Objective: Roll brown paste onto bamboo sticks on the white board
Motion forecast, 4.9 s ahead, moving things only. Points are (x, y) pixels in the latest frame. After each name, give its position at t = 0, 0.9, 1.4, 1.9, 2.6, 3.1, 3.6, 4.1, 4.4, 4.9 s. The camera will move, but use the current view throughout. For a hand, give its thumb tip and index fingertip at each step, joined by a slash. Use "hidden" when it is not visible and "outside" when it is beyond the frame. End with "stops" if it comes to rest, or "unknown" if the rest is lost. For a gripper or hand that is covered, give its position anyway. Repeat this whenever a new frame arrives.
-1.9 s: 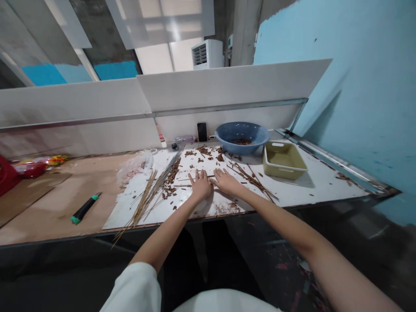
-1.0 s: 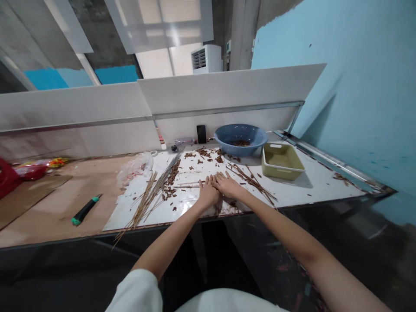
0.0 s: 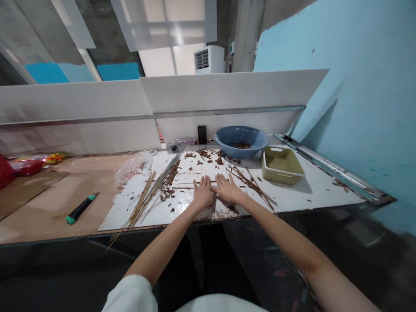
left hand: (211, 190)/(210, 178) (208, 189)/(206, 179) (206, 191)/(205, 182) (205, 191)/(203, 181) (204, 190)/(201, 180) (211, 199)/(212, 184) (210, 196)/(209, 183) stops
right hand: (211, 188)/(214, 178) (212, 192)/(212, 180) (213, 195)/(213, 183) (212, 193)/(215, 181) (211, 194)/(217, 182) (211, 195)/(211, 184) (211, 194)/(214, 183) (210, 191)/(213, 181) (211, 193)/(216, 182) (212, 197)/(215, 184)

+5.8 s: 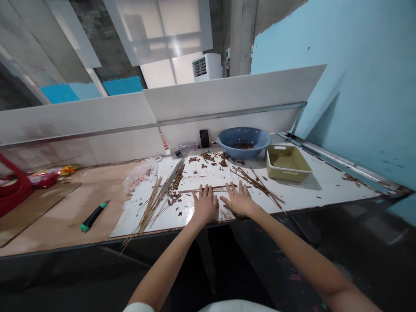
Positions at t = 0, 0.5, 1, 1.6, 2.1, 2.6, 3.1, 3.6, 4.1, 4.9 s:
left hand: (215, 195)/(212, 184) (215, 193)/(211, 184) (214, 193)/(210, 183) (210, 197)/(209, 183) (209, 190)/(207, 179) (207, 187)/(205, 178) (217, 195)/(217, 181) (213, 190)/(213, 178) (211, 189)/(210, 178) (210, 188)/(207, 180)
right hand: (220, 196)/(226, 183) (225, 189)/(234, 176) (229, 171)/(236, 160) (210, 196)/(207, 186) (210, 190)/(209, 183) (210, 192)/(208, 182) (216, 191)/(210, 183) (213, 187)/(214, 179) (212, 187)/(216, 178) (213, 192)/(212, 181)

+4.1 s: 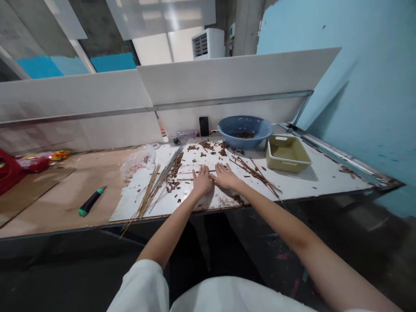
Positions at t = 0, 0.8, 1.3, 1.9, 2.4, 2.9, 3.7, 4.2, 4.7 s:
right hand: (211, 177)/(215, 168) (212, 181)/(211, 171) (210, 177)/(215, 168) (213, 185)/(213, 176) (211, 182)/(213, 172) (211, 174)/(217, 166) (209, 184)/(210, 174) (207, 183)/(211, 172) (207, 179)/(211, 171)

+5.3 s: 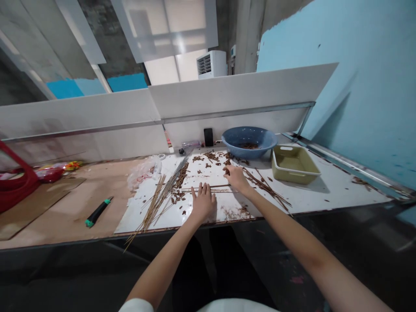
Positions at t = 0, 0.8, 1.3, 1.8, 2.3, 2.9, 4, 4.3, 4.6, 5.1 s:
left hand: (213, 193)/(209, 184) (213, 194)/(210, 184) (215, 194)/(217, 183) (214, 193)/(213, 182) (213, 190)/(211, 181) (211, 190)/(208, 181) (208, 191)/(205, 182) (209, 194)/(206, 184) (217, 193)/(216, 181) (214, 185)/(213, 174)
right hand: (225, 174)/(222, 170) (229, 173)/(228, 164) (214, 194)/(214, 184) (214, 194)/(214, 184) (216, 195)/(213, 186) (218, 192)/(217, 181) (219, 193)/(218, 184) (218, 196)/(218, 185) (217, 190)/(213, 182) (213, 181)/(216, 172)

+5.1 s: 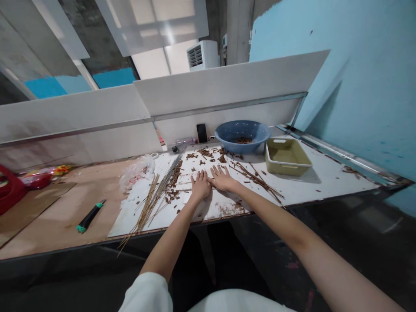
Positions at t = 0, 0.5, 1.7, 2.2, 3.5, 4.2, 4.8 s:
left hand: (209, 182)/(207, 172) (208, 182)/(206, 173) (204, 190)/(203, 181) (202, 191)/(200, 182) (197, 191)/(194, 182) (192, 186)/(190, 180) (207, 195)/(205, 182)
right hand: (208, 179)/(210, 170) (208, 178)/(213, 169) (210, 191)/(214, 177) (210, 193)/(216, 178) (214, 192)/(221, 177) (215, 186)/(222, 173) (207, 193)/(206, 181)

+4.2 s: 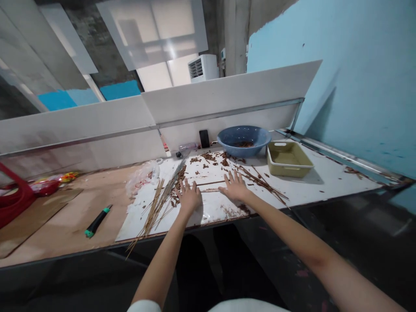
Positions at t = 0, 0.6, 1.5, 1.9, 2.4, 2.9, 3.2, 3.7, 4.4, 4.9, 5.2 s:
left hand: (197, 190)/(194, 183) (212, 198)/(210, 185) (210, 188)/(206, 180) (208, 187)/(203, 181) (208, 190)/(202, 183) (206, 192)/(201, 184) (205, 189)/(201, 181) (203, 193)/(200, 185) unknown
right hand: (219, 189)/(226, 176) (212, 196)/(211, 184) (213, 189)/(213, 181) (216, 190)/(214, 182) (219, 192)/(215, 186) (219, 194)/(218, 188) (218, 188)/(218, 180) (221, 193)/(222, 182) (216, 194)/(210, 187) (214, 187)/(214, 180) (216, 195)/(214, 187)

